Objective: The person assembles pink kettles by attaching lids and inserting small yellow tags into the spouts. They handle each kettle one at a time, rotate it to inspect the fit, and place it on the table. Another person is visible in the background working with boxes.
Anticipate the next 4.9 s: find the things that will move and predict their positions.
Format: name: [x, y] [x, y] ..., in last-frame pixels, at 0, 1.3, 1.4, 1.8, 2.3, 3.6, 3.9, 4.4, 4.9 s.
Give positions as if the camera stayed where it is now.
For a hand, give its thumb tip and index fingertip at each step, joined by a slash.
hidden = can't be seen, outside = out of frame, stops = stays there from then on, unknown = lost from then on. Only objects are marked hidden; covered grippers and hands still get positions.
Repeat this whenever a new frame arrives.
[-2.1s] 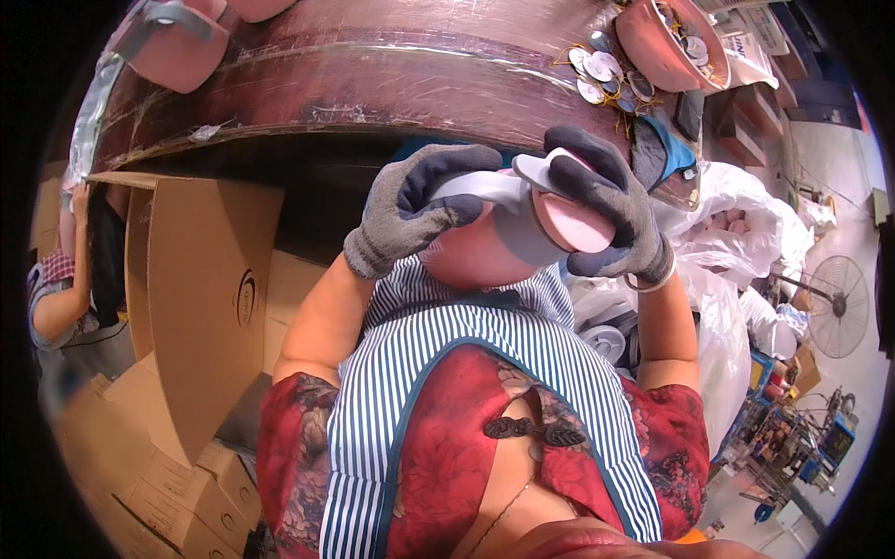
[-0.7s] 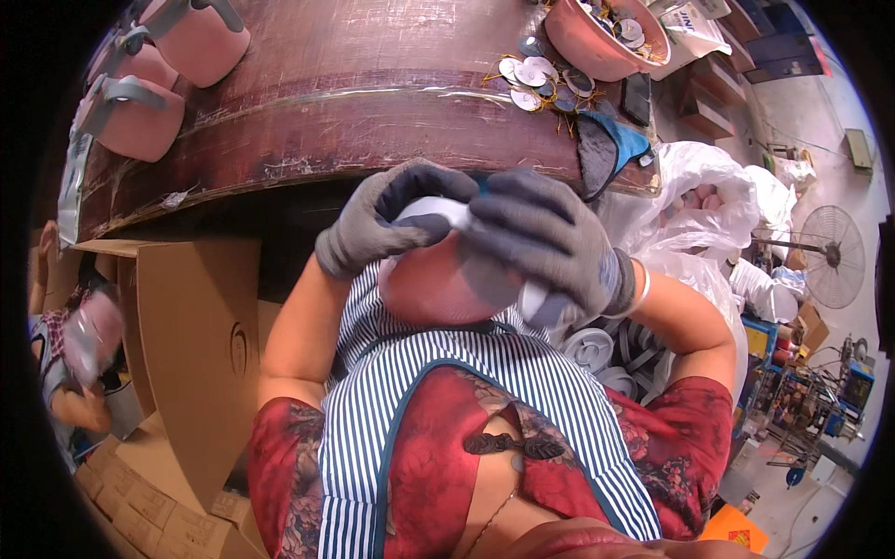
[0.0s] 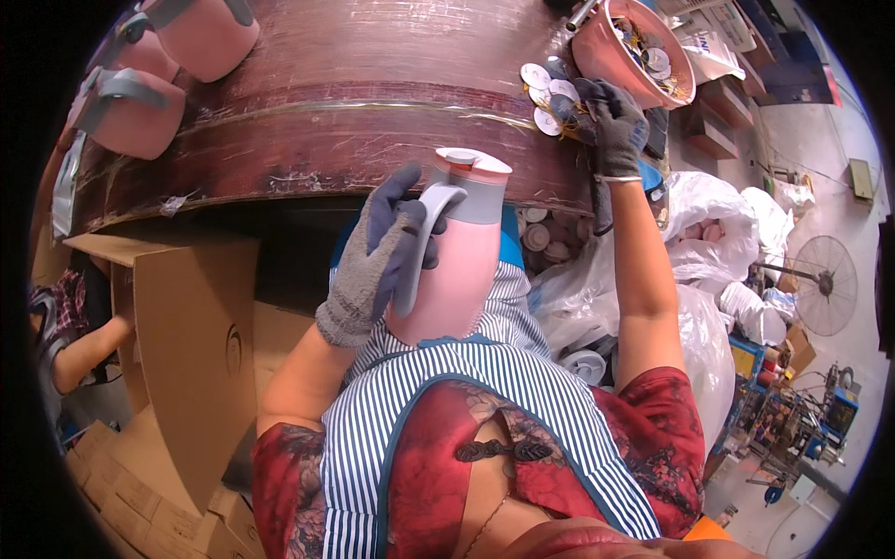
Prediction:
pink kettle with grey handle: [450, 259] [456, 276] [456, 274] [448, 259] [450, 247] [445, 271] [486, 286] [485, 308] [380, 252]
pink lid with grey lever: [474, 164] [477, 165] [477, 165] [477, 163] [465, 157] [429, 161] [471, 164] [482, 188] hidden
round tag with yellow string: [582, 123] [514, 234] [512, 235] [527, 212] [498, 207] [427, 186] [452, 215] [468, 247] [311, 158]
round grey kettle base: hidden hidden hidden hidden hidden hidden [620, 382] [575, 368] [563, 309]
left hand: [419, 207]/[423, 183] [468, 254]/[459, 211] [461, 249]/[453, 220] [394, 195]/[430, 196] [386, 173]/[407, 178] [369, 184]/[358, 138] [424, 190]/[412, 130] [449, 234]/[481, 198] [305, 190]/[288, 170]
right hand: [592, 94]/[593, 84] [502, 262]/[504, 226] [505, 263]/[505, 228] [548, 224]/[535, 209] [513, 210]/[517, 185] [403, 265]/[405, 194] [486, 298]/[526, 239] [584, 356]/[604, 335] [589, 304]/[601, 276]

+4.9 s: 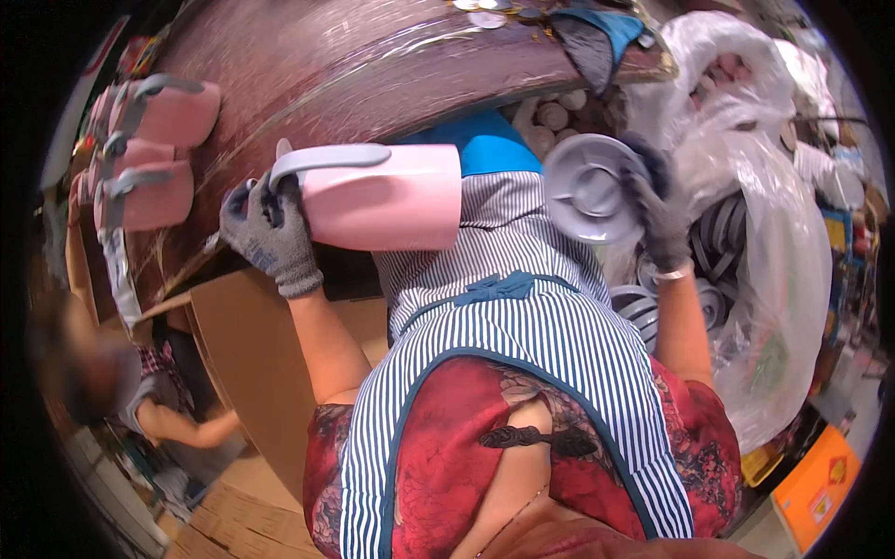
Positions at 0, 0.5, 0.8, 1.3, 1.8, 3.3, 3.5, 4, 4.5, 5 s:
pink kettle with grey handle: [371, 196] [390, 192] [415, 185] [411, 177] [190, 181] [156, 199] stops
pink kettle with grey handle: hidden hidden hidden hidden hidden [381, 148] [402, 158] [464, 132] [473, 179] [449, 206]
pink lid with grey lever: hidden hidden hidden hidden hidden hidden hidden hidden [546, 141] [478, 154]
round tag with yellow string: [285, 151] [303, 204] [310, 181] hidden hidden hidden hidden hidden hidden hidden
round grey kettle base: [594, 189] [505, 159] [460, 121] [470, 99] hidden hidden hidden hidden hidden hidden
left hand: [292, 177]/[271, 168] [296, 219]/[294, 212] [297, 198]/[301, 190] [271, 198]/[269, 184] [171, 185]/[171, 139] [274, 173]/[271, 143] [327, 188]/[307, 161] [399, 205]/[359, 175] [459, 211]/[434, 162] [419, 207]/[395, 158]
right hand: [623, 176]/[624, 142] [505, 199]/[512, 136] [499, 211]/[473, 99] [530, 172]/[491, 98] [506, 116]/[465, 136] [488, 54]/[462, 35] [577, 146]/[582, 141] [579, 142]/[585, 133] [567, 111]/[552, 94] [502, 196]/[430, 104]

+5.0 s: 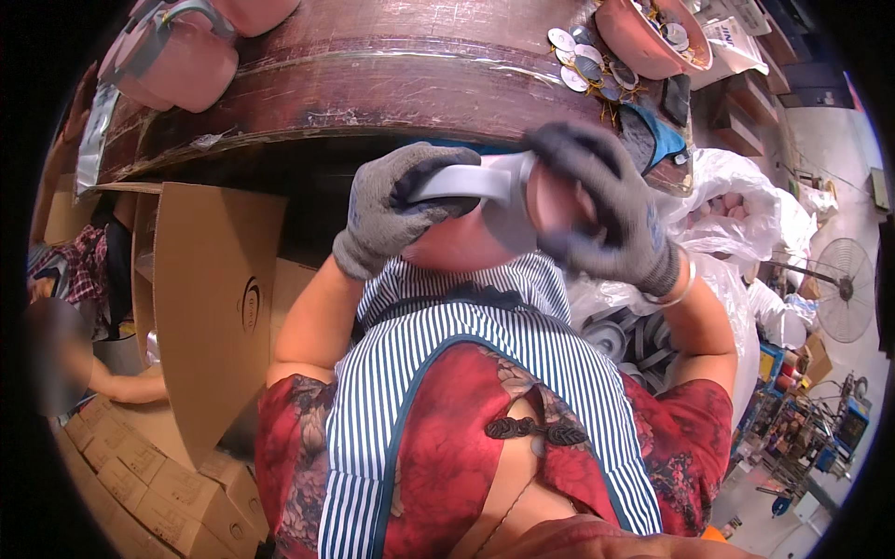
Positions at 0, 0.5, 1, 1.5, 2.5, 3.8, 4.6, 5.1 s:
pink kettle with grey handle: [473, 221] [480, 214] [489, 208] [513, 233] [491, 209] [472, 174] stops
pink lid with grey lever: [559, 200] [569, 181] [575, 181] [601, 209] [542, 125] [499, 91] stops
round tag with yellow string: hidden hidden hidden hidden hidden [539, 175] [454, 155] [460, 171]
left hand: [469, 213]/[471, 159] [477, 208]/[479, 154] [489, 219]/[490, 168] [548, 218]/[547, 167] [511, 153]/[504, 139] [413, 135]/[444, 136] [437, 135]/[449, 105] [442, 158]/[474, 132]
right hand: [555, 240]/[549, 141] [562, 226]/[558, 124] [569, 236]/[586, 110] [582, 206]/[581, 131] [553, 115]/[533, 99] [548, 158]/[542, 132] [495, 189]/[514, 130] [482, 199]/[490, 155]

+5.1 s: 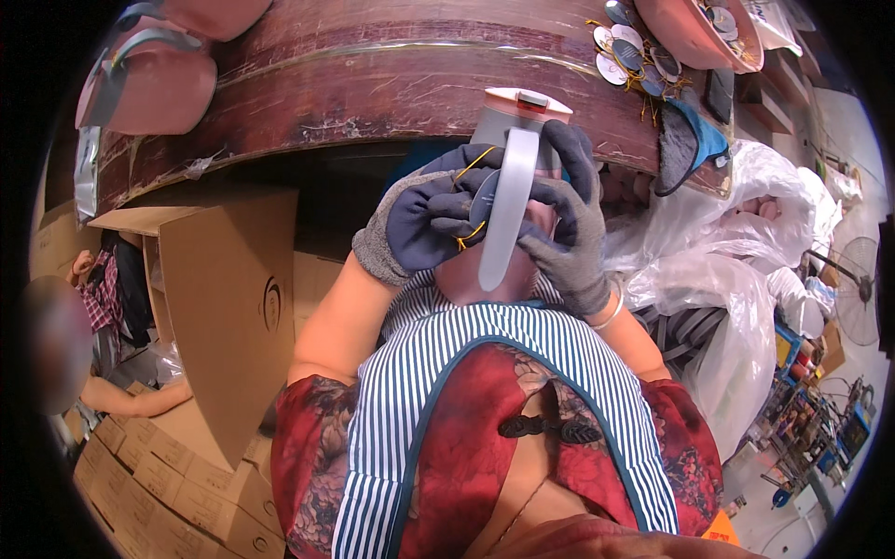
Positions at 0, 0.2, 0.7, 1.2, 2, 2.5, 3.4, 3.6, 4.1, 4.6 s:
pink kettle with grey handle: [503, 210] [505, 210] [507, 201] [497, 200] [496, 201] [491, 207] [486, 231] [464, 223] [410, 204] [474, 227]
pink lid with grey lever: [529, 103] [530, 104] [530, 100] [528, 84] [494, 96] [535, 105] hidden hidden hidden hidden
round tag with yellow string: [484, 200] [486, 186] [587, 169] [504, 126] [483, 140] [487, 139] hidden hidden hidden hidden
round grey kettle base: hidden hidden hidden hidden hidden hidden [633, 275] [575, 240] [585, 228] [617, 262]
left hand: [463, 188]/[499, 148] [470, 175]/[496, 149] [467, 157]/[484, 112] [509, 150]/[504, 90] [455, 139]/[432, 82] [484, 123]/[491, 94] [460, 157]/[488, 105] [410, 142]/[424, 107] [307, 188]/[296, 183] [323, 173]/[321, 160]
right hand: [509, 231]/[518, 180] [515, 224]/[528, 172] [578, 187]/[578, 161] [526, 152]/[528, 101] [467, 171]/[517, 80] [599, 217]/[632, 183] [610, 327]/[630, 309] [550, 267]/[580, 230] [580, 253]/[593, 203] [571, 353]/[610, 226]

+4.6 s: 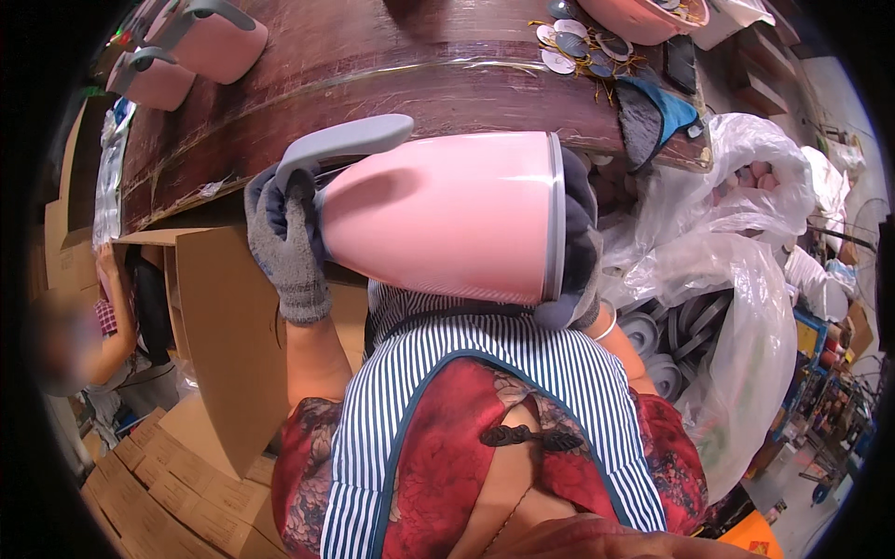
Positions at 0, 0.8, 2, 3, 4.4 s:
pink kettle with grey handle: [436, 217] [205, 149] [158, 118] stops
pink kettle with grey handle: outside outside [353, 29] [466, 252] [500, 245]
pink lid with grey lever: hidden hidden hidden [540, 232] [568, 216]
left hand: [298, 174]/[301, 167] [142, 130]/[139, 99] [241, 58]/[245, 44] [440, 270]/[431, 220] [509, 232]/[499, 185]
right hand: [525, 319]/[541, 183] [558, 189]/[537, 174] [562, 184]/[578, 174] [588, 327]/[580, 231] [549, 227]/[524, 164]

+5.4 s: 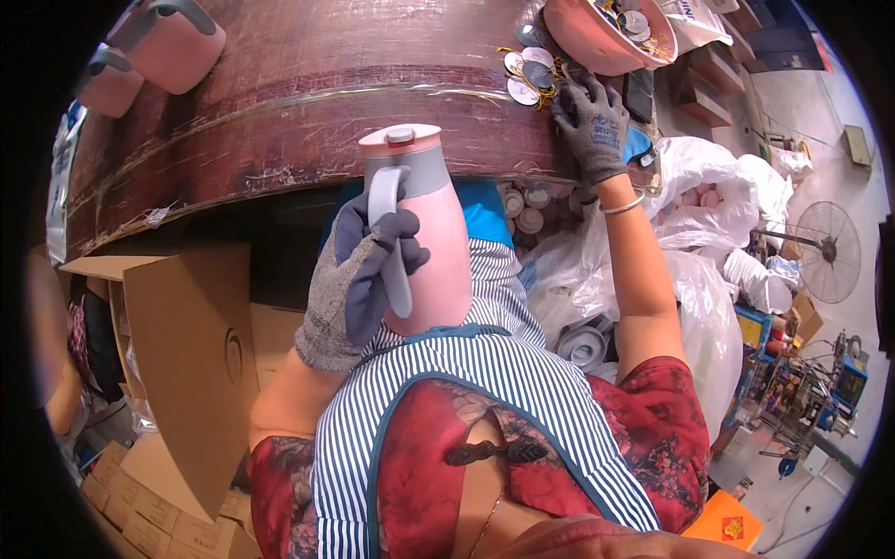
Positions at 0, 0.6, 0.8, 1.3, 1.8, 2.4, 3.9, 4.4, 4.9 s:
pink kettle with grey handle: [420, 238] [419, 226] [415, 233] [421, 232] [406, 214] [399, 211] [369, 244] [344, 251] [388, 252]
pink lid with grey lever: [400, 138] [411, 135] [410, 135] [418, 135] [404, 124] [381, 122] hidden hidden hidden
round tag with yellow string: [566, 95] [515, 146] [473, 189] [477, 221] [440, 177] [384, 163] hidden hidden hidden
round grey kettle base: hidden hidden hidden hidden hidden hidden [518, 263] [504, 250] [517, 281]
left hand: [387, 218]/[399, 202] [397, 243]/[395, 203] [408, 238]/[398, 191] [408, 230]/[406, 203] [322, 170]/[354, 164] [327, 174]/[356, 143] [291, 190]/[286, 168] [250, 233]/[248, 226] [281, 216]/[290, 213]
right hand: [561, 104]/[567, 79] [554, 139]/[545, 122] [494, 172]/[479, 162] [498, 191]/[480, 193] [459, 176]/[466, 137] [398, 220]/[404, 127] [511, 301]/[528, 278] [485, 276]/[506, 237] [488, 358]/[516, 256]

